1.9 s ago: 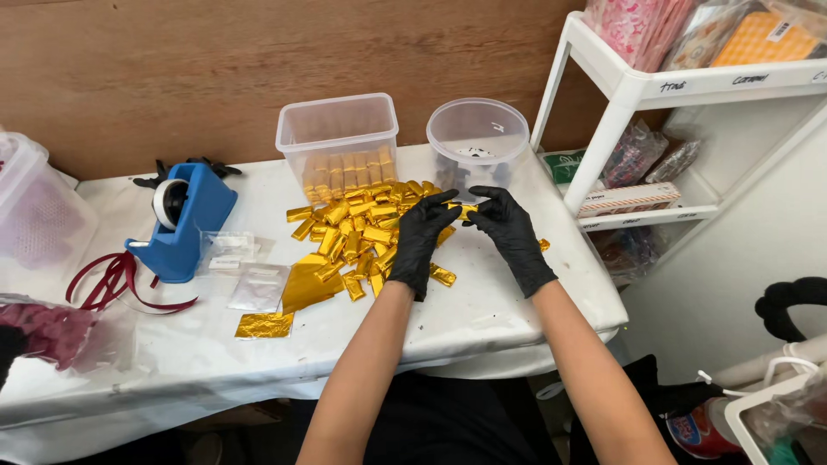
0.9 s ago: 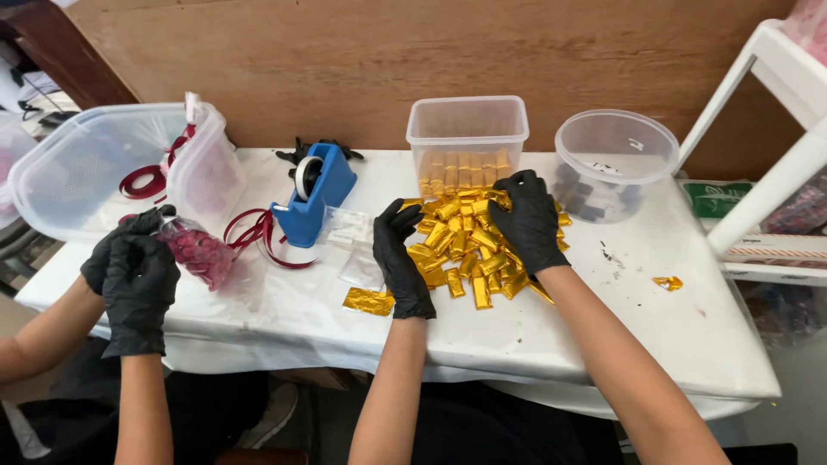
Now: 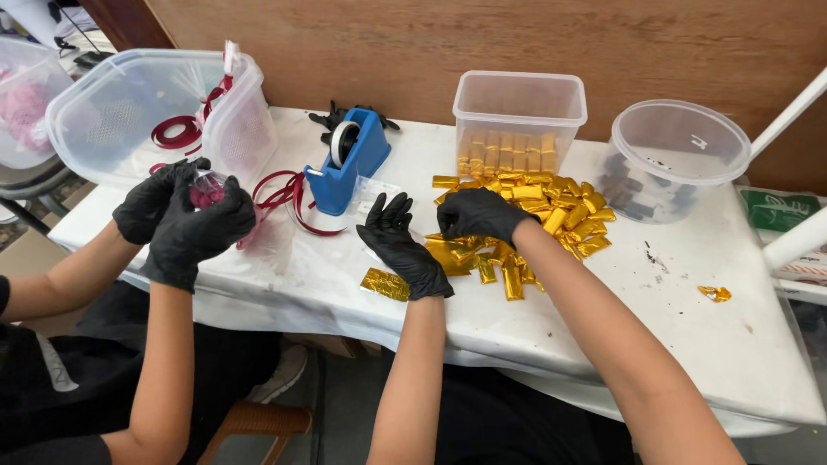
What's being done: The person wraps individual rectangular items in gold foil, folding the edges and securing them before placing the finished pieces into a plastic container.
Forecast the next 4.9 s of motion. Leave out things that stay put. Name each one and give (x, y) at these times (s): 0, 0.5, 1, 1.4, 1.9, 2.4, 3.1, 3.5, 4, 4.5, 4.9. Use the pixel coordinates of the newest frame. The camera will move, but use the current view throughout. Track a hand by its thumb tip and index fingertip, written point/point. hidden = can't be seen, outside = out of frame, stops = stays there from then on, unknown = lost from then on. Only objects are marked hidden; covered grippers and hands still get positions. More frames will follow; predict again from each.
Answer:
gold foil sheet with silver back: (448, 253) (460, 179) (613, 175) (671, 218) (685, 203) (625, 196) (637, 210) (634, 214) (632, 235) (639, 229) (654, 223)
dark chocolate piece: hidden hidden hidden hidden hidden hidden hidden (679, 143) (661, 218) (628, 230) (630, 226)
left hand: (359, 227)/(383, 196) (388, 200)/(390, 188) (591, 180)/(568, 156) (652, 219)/(663, 214) (633, 205)/(609, 154) (605, 186)/(591, 177) (630, 201)/(611, 202) (624, 201)/(604, 204) (620, 218)/(596, 224) (616, 211)/(599, 226) (645, 215)/(626, 220)
right hand: (438, 241)/(444, 229) (476, 168)/(480, 155) (628, 190)/(645, 160) (717, 193)/(664, 202) (685, 210)/(713, 186) (690, 198)/(720, 177) (649, 134)/(661, 133) (677, 139)/(674, 126) (661, 230)/(680, 209) (653, 244)/(644, 232) (639, 236)/(653, 226)

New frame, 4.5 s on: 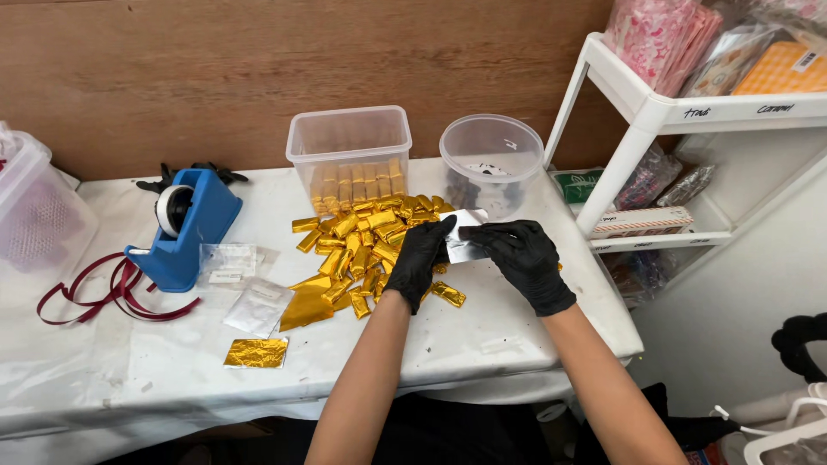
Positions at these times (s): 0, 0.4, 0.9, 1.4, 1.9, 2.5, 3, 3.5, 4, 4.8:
left hand: (459, 219)/(452, 234) (474, 219)/(465, 225) (482, 230)/(467, 230) (492, 238)/(471, 233) (489, 243)/(467, 238) (475, 240)/(457, 239) (471, 243)/(469, 226) (467, 211)/(463, 225) (473, 240)/(462, 233) (481, 237)/(473, 216)
right hand: (486, 242)/(475, 234) (474, 239)/(480, 227) (486, 233)/(484, 226) (483, 240)/(489, 234) (488, 242)/(491, 235) (483, 241)/(485, 233) (488, 247)/(487, 232) (491, 247)/(486, 235) (491, 245)/(487, 234) (512, 214)/(502, 203)

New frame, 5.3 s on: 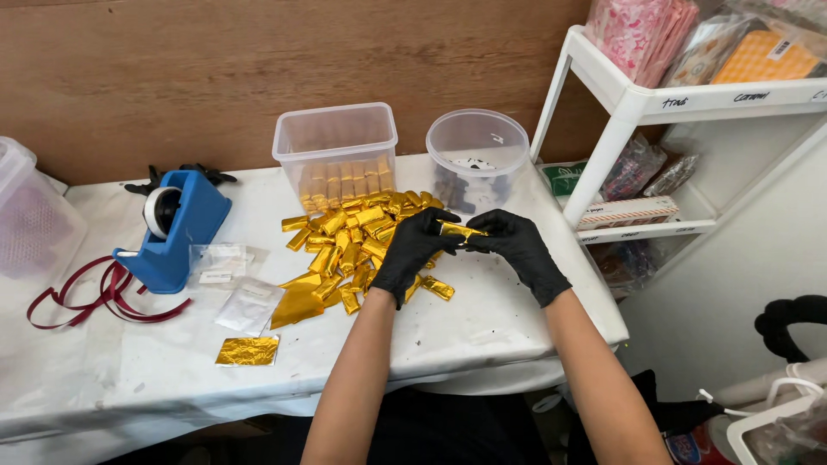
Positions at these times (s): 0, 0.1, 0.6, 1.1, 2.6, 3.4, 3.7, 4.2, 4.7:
right hand: (467, 240)/(470, 221) (467, 243)/(470, 222) (466, 244)/(469, 222) (483, 223)/(479, 208) (487, 228)/(480, 216) (482, 235)/(476, 218) (475, 241)/(473, 222) (484, 246)/(483, 250) (507, 218)/(496, 199)

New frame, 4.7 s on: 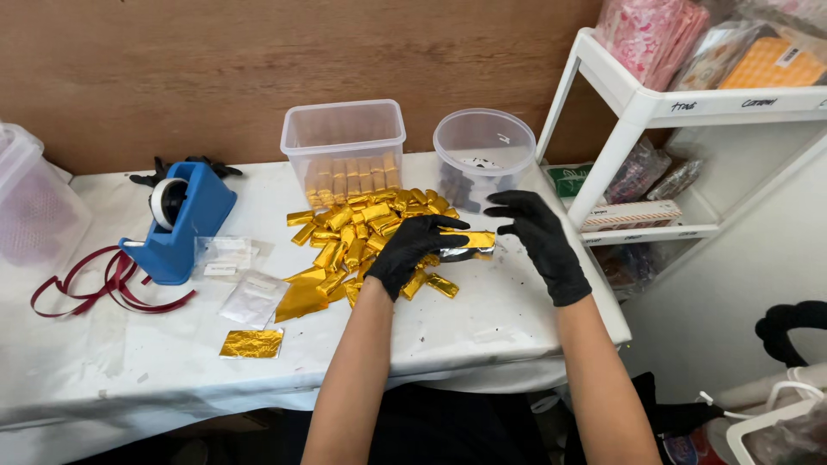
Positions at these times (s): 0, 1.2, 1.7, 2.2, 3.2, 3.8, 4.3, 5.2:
gold foil sheet with silver back: (469, 242) (461, 226) (467, 215) (474, 214) (474, 214) (474, 214) (477, 221) (476, 224)
left hand: (472, 239)/(466, 221) (471, 236)/(463, 215) (485, 240)/(473, 197) (474, 221)/(463, 210) (482, 217)/(459, 183) (477, 214)/(465, 209) (481, 218)/(472, 216) (482, 218)/(468, 216)
right hand: (514, 217)/(503, 197) (472, 250)/(475, 236) (481, 225)/(487, 215) (486, 223)/(495, 210) (485, 219)/(500, 215) (528, 197)/(526, 200) (492, 209)/(499, 239) (494, 214)/(494, 221)

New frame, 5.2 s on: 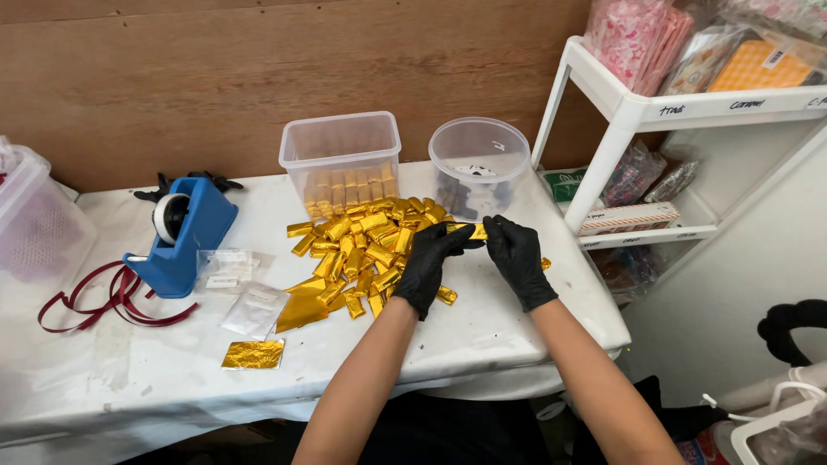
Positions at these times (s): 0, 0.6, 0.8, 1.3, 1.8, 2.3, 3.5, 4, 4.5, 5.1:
left hand: (474, 226)/(461, 224) (469, 225)/(457, 221) (475, 227)/(462, 228) (460, 215)/(463, 239) (460, 217)/(461, 235) (461, 220)/(457, 238) (473, 225)/(464, 223) stops
right hand: (487, 221)/(487, 228) (526, 211)/(513, 227) (484, 221)/(479, 233) (493, 222)/(486, 230) (487, 224)/(480, 233) (487, 220)/(487, 251) (490, 224)/(490, 220) (505, 209)/(499, 225) (498, 224)/(494, 223) (485, 230)/(491, 226)

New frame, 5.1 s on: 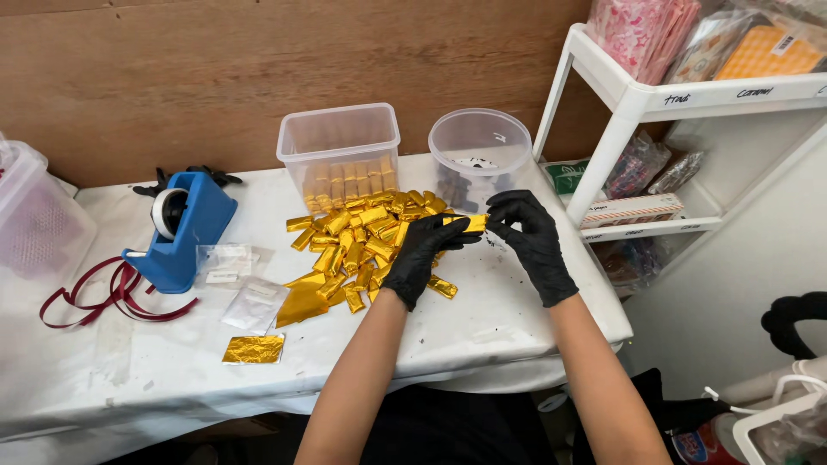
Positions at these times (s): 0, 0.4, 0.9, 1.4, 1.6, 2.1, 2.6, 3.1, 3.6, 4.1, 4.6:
right hand: (486, 223)/(492, 218) (488, 224)/(487, 225) (504, 209)/(501, 237) (488, 217)/(490, 236) (485, 219)/(491, 233) (481, 222)/(494, 227) (481, 218)/(490, 232) (479, 214)/(477, 240) (493, 211)/(491, 206) (483, 214)/(487, 214) (492, 212)/(490, 212)

